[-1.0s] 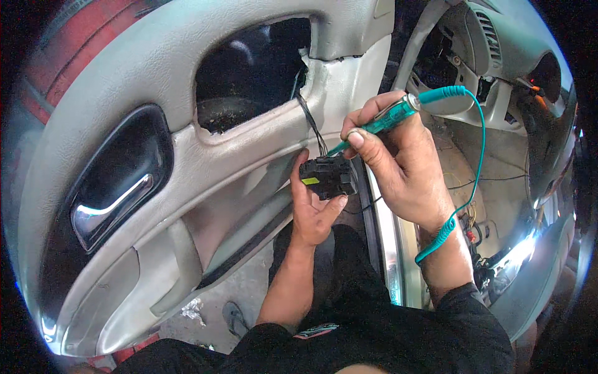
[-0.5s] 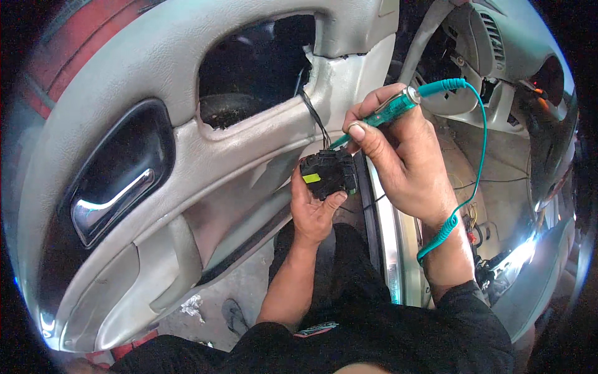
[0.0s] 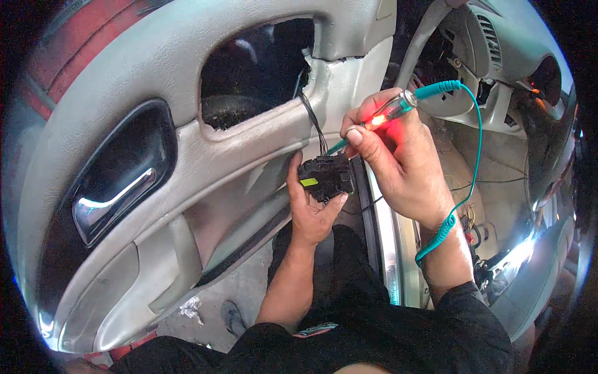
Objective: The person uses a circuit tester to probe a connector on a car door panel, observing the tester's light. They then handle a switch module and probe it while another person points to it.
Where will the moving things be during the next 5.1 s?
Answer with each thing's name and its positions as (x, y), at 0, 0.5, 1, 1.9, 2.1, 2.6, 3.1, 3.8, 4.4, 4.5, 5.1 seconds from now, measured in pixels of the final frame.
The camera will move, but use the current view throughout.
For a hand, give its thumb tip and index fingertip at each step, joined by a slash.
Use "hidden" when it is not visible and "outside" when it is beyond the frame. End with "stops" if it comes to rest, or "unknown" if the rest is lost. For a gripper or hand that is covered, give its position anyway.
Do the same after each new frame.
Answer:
teal circuit tester with coiled cord: (382, 118) (380, 117) (381, 117) (383, 115) (384, 115) (379, 112) (378, 103) (369, 105) stops
left hand: (347, 195)/(298, 153) (352, 200)/(296, 156) (331, 196)/(315, 160) (347, 199)/(295, 156) (345, 201)/(292, 157) (350, 203)/(296, 159) (347, 201)/(296, 154) (350, 203)/(298, 153) (351, 203)/(299, 153) (348, 199)/(300, 153) (346, 197)/(297, 151)
right hand: (352, 133)/(365, 118) (351, 130)/(363, 118) (355, 130)/(364, 120) (353, 131)/(364, 115) (355, 130)/(363, 114) (350, 129)/(361, 114) (349, 121)/(357, 104) (348, 122)/(357, 107) (347, 120)/(355, 106) (347, 121)/(354, 105) (350, 122)/(360, 108)

